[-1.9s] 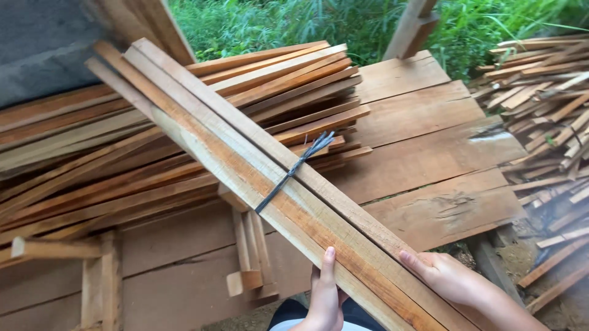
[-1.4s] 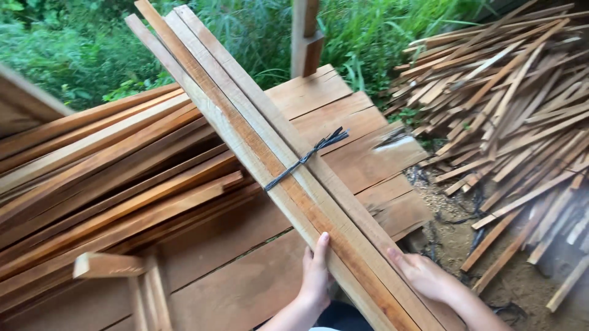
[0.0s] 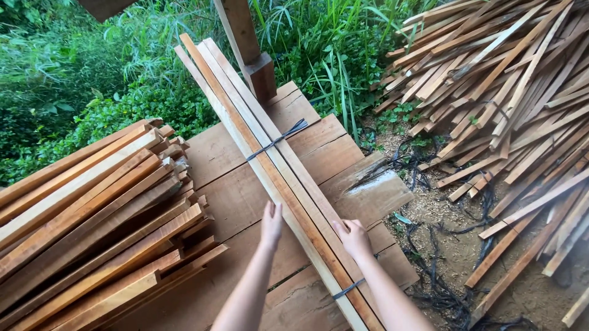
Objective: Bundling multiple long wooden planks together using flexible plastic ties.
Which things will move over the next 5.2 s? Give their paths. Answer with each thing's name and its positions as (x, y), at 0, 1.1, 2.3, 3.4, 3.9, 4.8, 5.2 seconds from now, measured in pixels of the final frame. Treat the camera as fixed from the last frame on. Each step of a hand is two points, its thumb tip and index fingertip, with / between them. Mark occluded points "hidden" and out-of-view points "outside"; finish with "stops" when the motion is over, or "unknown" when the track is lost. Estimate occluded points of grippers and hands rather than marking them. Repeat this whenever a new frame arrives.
tied bundle of wooden planks: (308, 207) (305, 194) (1, 153) stops
left hand: (279, 203)/(268, 202) (337, 250)/(309, 243) (256, 326)/(241, 299) outside outside outside outside
right hand: (332, 223)/(339, 221) (375, 259)/(382, 261) (337, 308)/(351, 273) outside outside outside outside

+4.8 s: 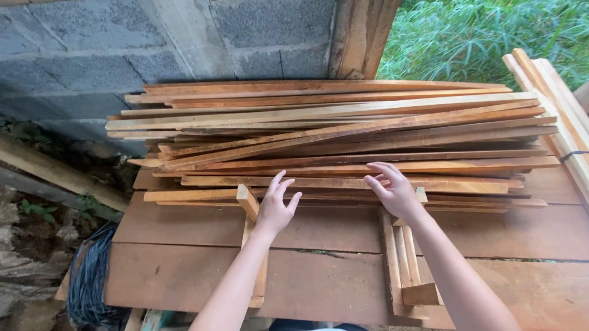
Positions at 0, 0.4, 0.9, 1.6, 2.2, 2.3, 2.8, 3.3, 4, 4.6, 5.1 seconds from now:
long pale wooden plank: (322, 112) (322, 112) (322, 112) (322, 112) (341, 107) (345, 111) (348, 127) (325, 203) (318, 209) (335, 220) (332, 220)
left hand: (299, 195)/(293, 181) (315, 176)/(313, 166) (328, 136)/(321, 119) (318, 142)/(320, 124) (329, 113)/(318, 96) (325, 116)/(318, 99) (314, 137)/(309, 123) (308, 215)/(301, 200) (305, 217)/(303, 203) (313, 227)/(314, 215) (314, 229)/(314, 219)
right hand: (366, 180)/(367, 166) (376, 156)/(375, 146) (367, 126)/(374, 109) (366, 129)/(367, 109) (378, 105)/(388, 90) (380, 112)/(387, 99) (387, 126)/(396, 106) (363, 211)/(369, 190) (353, 220)/(356, 202) (338, 228)/(340, 215) (336, 224)/(342, 213)

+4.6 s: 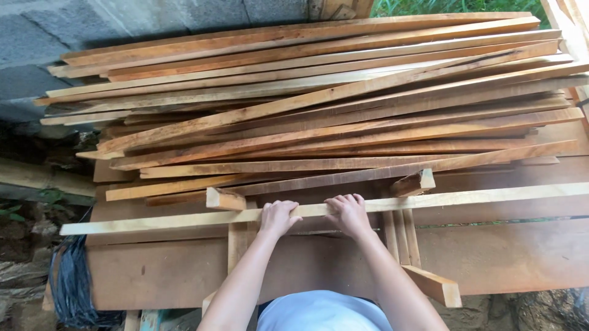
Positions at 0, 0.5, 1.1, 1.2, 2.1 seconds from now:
dark brown wooden plank: (350, 177) (350, 177) (333, 176) (330, 177) (325, 180)
left hand: (299, 219)/(298, 205) (301, 221)/(299, 208) (284, 192)/(282, 180) (278, 194)/(276, 181) (269, 191)/(269, 178)
right hand: (326, 218)/(327, 203) (323, 216)/(329, 202) (349, 184)/(350, 166) (343, 185)/(345, 168) (336, 187)/(339, 171)

